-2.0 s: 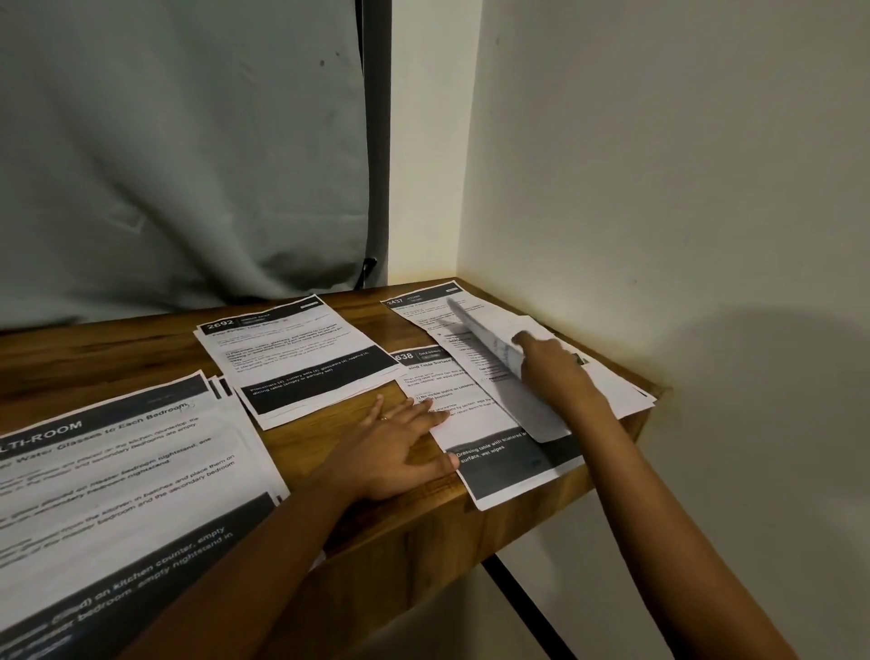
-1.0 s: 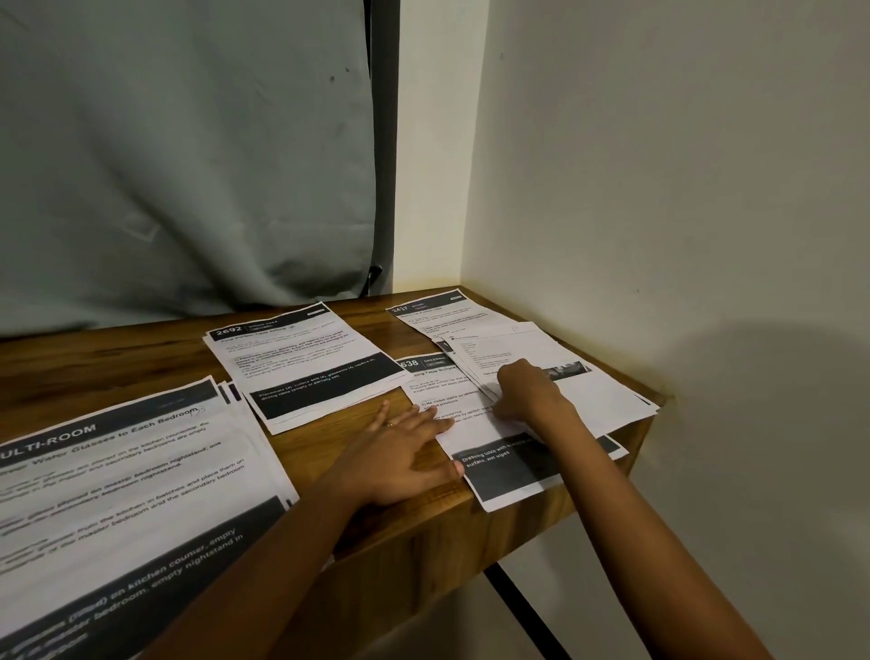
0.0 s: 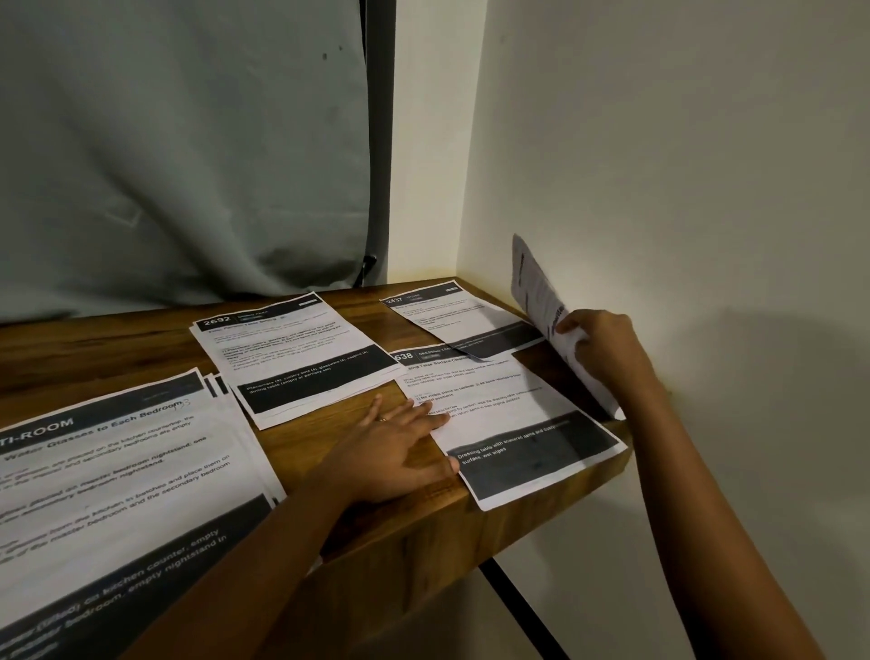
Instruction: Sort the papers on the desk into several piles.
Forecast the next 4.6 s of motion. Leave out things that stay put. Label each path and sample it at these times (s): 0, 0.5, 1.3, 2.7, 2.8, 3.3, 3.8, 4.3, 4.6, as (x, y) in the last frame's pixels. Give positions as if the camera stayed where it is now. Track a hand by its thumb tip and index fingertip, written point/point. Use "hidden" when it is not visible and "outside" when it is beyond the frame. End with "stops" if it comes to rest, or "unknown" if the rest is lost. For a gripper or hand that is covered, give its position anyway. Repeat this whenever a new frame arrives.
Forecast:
paper stack with QR code and photo: (560, 327) (529, 338) (531, 340) (528, 283) (534, 286) (560, 405) (561, 406) (538, 355) (521, 366)
printed sheet numbered 2437: (459, 318) (459, 318) (436, 307) (491, 297) (499, 300) (450, 371) (453, 380) (455, 390) (446, 391)
left hand: (462, 463)/(452, 408) (462, 463)/(453, 408) (458, 462)/(452, 408) (459, 464)/(453, 407) (459, 465)/(453, 406) (469, 457)/(439, 393) (463, 459)/(444, 395) (461, 456)/(438, 400) (457, 443)/(436, 397)
right hand: (571, 336)/(559, 322) (494, 342)/(492, 335) (495, 339)/(490, 331) (543, 302)/(557, 299) (552, 306)/(567, 303) (501, 420)/(508, 415) (515, 430)/(502, 401) (503, 358)/(488, 350) (462, 430)/(459, 388)

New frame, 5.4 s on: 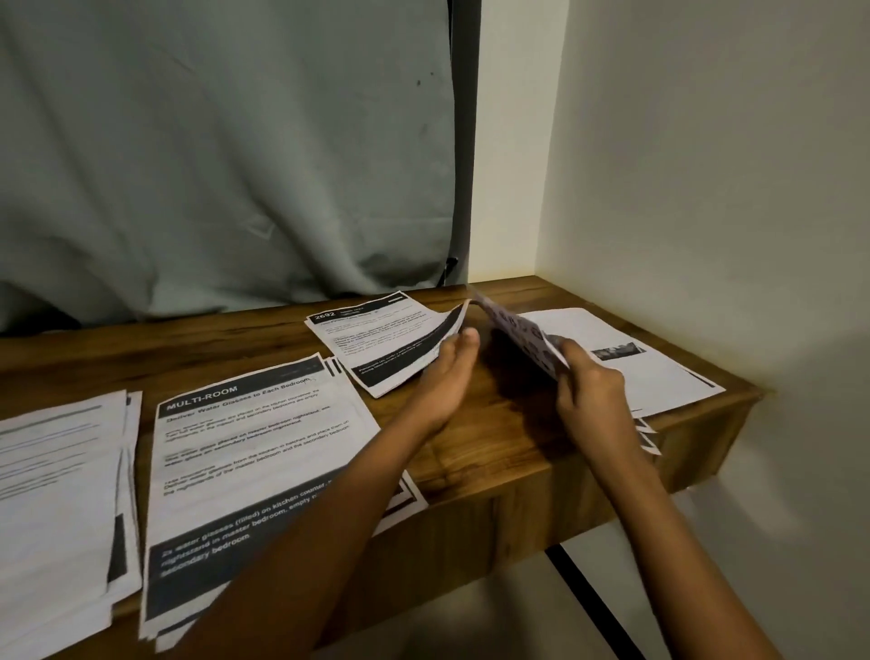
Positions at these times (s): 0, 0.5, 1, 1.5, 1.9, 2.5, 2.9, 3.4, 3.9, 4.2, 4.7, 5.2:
printed sheet numbered 2437: (533, 340) (470, 394) (393, 346) (324, 375) (307, 446) (282, 471) stops
printed sheet numbered 3638: (530, 354) (525, 487) (299, 362) (114, 383) outside (50, 435) (193, 408) (278, 405) (346, 343) (398, 350) (402, 345) (397, 340)
left hand: (478, 324)/(470, 327) (417, 381)/(422, 379) (330, 375)/(329, 349) (78, 358)/(97, 348) outside outside (105, 400)/(110, 384) (224, 425)/(211, 388) (222, 398)/(214, 382) (283, 392)/(269, 365) (282, 411)/(272, 377) (292, 414)/(272, 379)
right hand: (559, 368)/(549, 335) (404, 464)/(393, 414) (442, 371)/(462, 361) (386, 373)/(389, 366) (361, 425)/(368, 407) (201, 388)/(201, 398) (292, 390)/(293, 373) (356, 396)/(353, 390) (410, 334)/(410, 333) (452, 321)/(451, 326) (451, 330)/(461, 331) (398, 367)/(391, 343)

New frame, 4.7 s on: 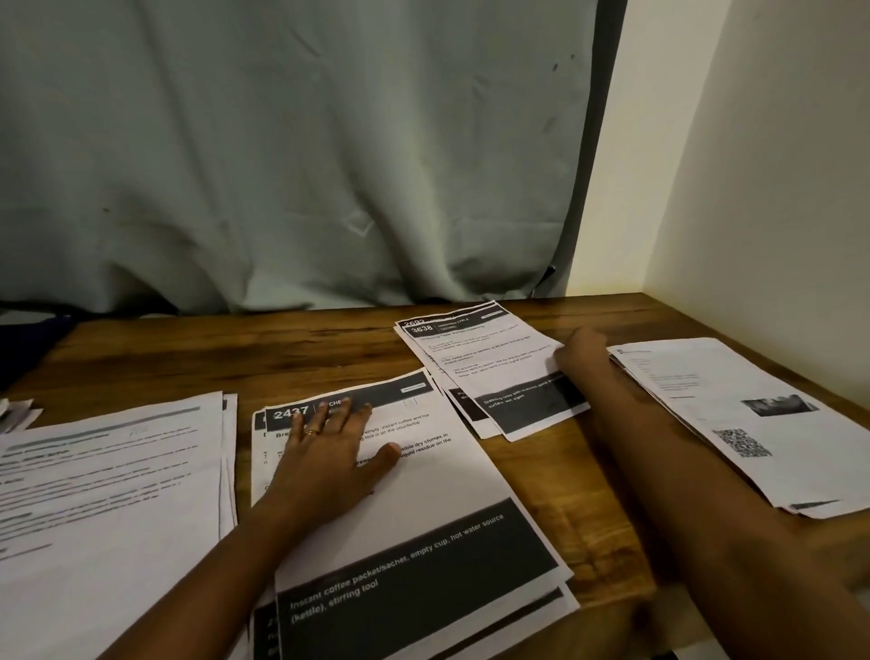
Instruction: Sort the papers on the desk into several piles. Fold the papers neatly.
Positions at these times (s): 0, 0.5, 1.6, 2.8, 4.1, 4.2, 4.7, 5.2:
printed sheet numbered 2437: (397, 497) (397, 497) (397, 497) (397, 497) (366, 501) (370, 495) (380, 542) (338, 597)
stack of white text pages: (106, 517) (106, 517) (106, 517) (126, 504) (22, 550) stops
left hand: (396, 450)/(370, 394) (399, 448)/(370, 396) (255, 529)/(216, 446) outside/(66, 595) (322, 585)/(308, 485) (330, 580)/(314, 483) (316, 583)/(296, 456) (300, 599)/(308, 470)
right hand: (560, 354)/(571, 357) (504, 395)/(494, 364) (436, 486)/(479, 455) outside/(54, 650) (455, 516)/(476, 484) (481, 503)/(488, 482) (495, 501)/(498, 487) (425, 528)/(436, 481)

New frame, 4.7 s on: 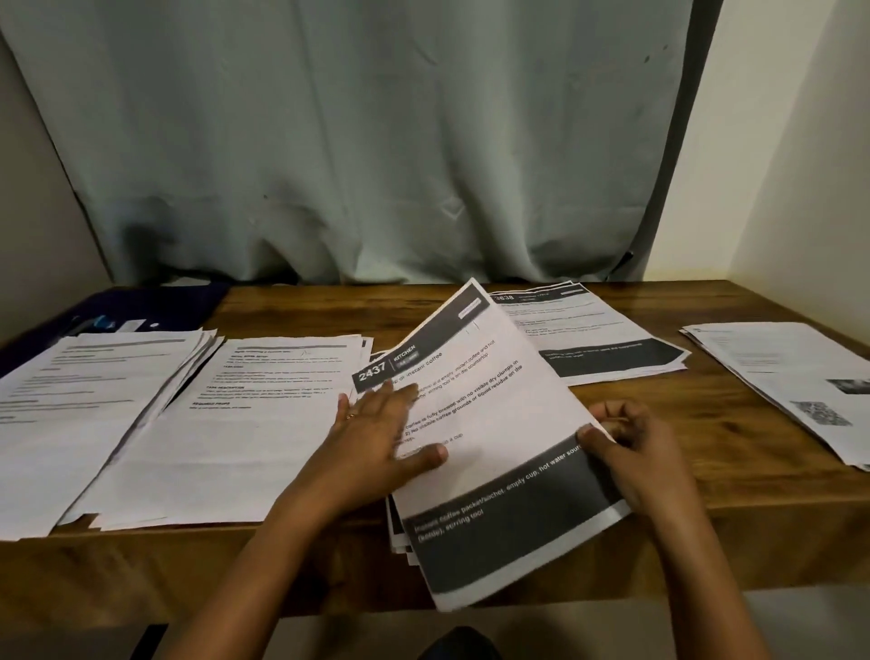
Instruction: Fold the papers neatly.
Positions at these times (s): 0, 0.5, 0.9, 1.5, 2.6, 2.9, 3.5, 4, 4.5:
printed sheet numbered 2437: (487, 442) (454, 478) (456, 469) (473, 442) (474, 447) stops
paper stack headed MULTI-ROOM: (400, 531) (400, 531) (400, 531) (400, 531) (495, 334) (489, 332) (487, 336) (496, 347) (495, 349)
left hand: (450, 451)/(420, 380) (441, 457)/(424, 395) (451, 458)/(427, 389) (440, 428)/(420, 379) (473, 341)/(473, 331) (471, 348)/(443, 312) (458, 349)/(444, 317) (457, 328)/(453, 319) (453, 345)/(451, 337)
right hand: (579, 422)/(582, 412) (522, 436)/(528, 408) (495, 399)/(491, 373) (512, 379)/(517, 361) (508, 387)/(503, 363) (509, 386)/(510, 332) (514, 358)/(512, 343) (503, 381)/(492, 370) (516, 364)/(522, 361)

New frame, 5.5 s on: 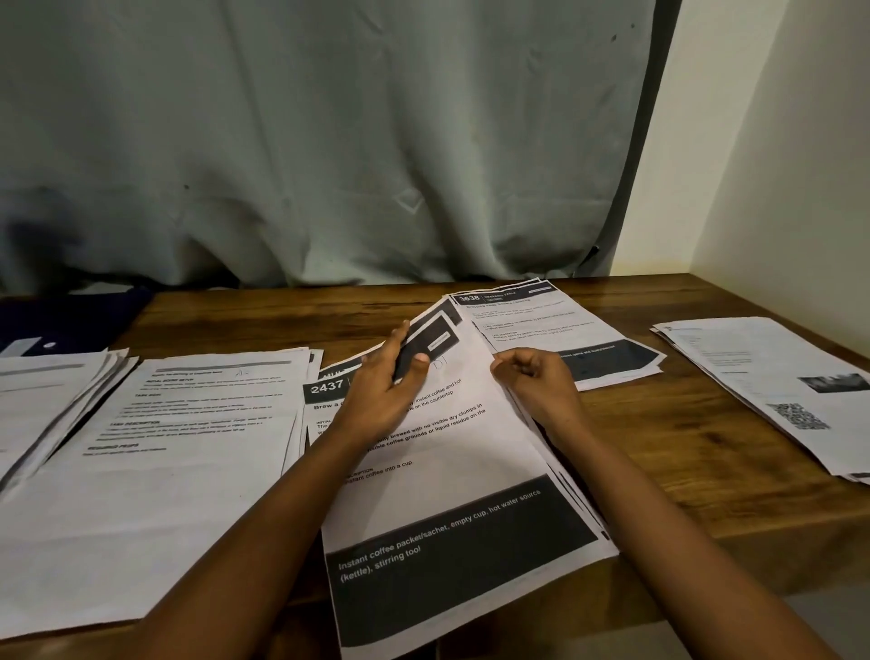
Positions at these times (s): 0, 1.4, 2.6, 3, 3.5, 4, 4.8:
printed sheet numbered 2437: (440, 479) (433, 479) (438, 477) (435, 473) (426, 489) (428, 485) (439, 473)
printed sheet numbered 1226: hidden hidden (507, 360) (622, 292) (642, 333) (604, 381) (533, 421)
paper stack headed MULTI-ROOM: (469, 357) (491, 398) (521, 432) (537, 450) (535, 462) stops
left hand: (429, 351)/(405, 317) (405, 343)/(408, 364) (407, 330)/(418, 341) (437, 392)/(404, 334) (423, 389)/(401, 338) (383, 336)/(399, 341) (377, 330)/(384, 337)
right hand: (493, 364)/(486, 362) (499, 350)/(483, 365) (553, 322)/(559, 324) (723, 243)/(730, 246) (703, 281)/(714, 287) (626, 312)/(642, 317) (506, 356)/(492, 357)

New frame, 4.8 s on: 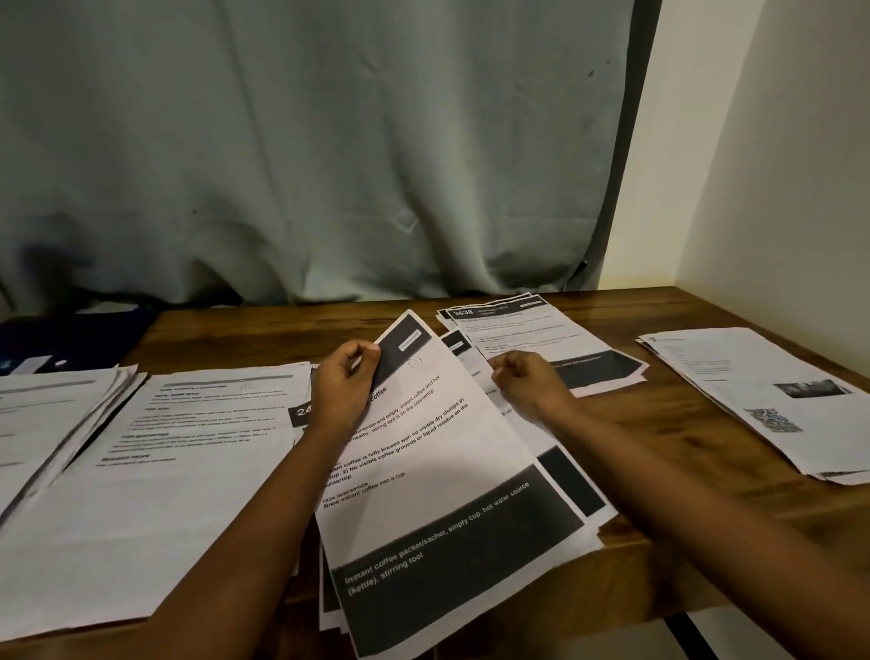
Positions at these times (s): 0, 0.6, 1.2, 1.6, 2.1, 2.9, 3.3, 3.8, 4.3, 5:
printed sheet numbered 2437: (435, 479) (427, 499) (426, 494) stops
paper stack headed MULTI-ROOM: (333, 585) (333, 585) (514, 441) (454, 378) (445, 382) (446, 365) stops
left hand: (376, 344)/(381, 350) (421, 392)/(402, 364) (438, 377)/(415, 352) (418, 343)/(425, 359) (411, 374)/(418, 372) (414, 359)/(417, 363) (413, 354)/(421, 367) (417, 359)/(424, 343) (396, 374)/(424, 355) (409, 358)/(412, 373)
right hand: (497, 367)/(484, 368) (481, 383)/(474, 381) (473, 395)/(475, 371) (467, 405)/(454, 385) (475, 390)/(478, 378) (467, 375)/(470, 361) (451, 377)/(448, 370) (468, 358)/(462, 364) (474, 361)/(468, 365) (464, 364)/(458, 344)

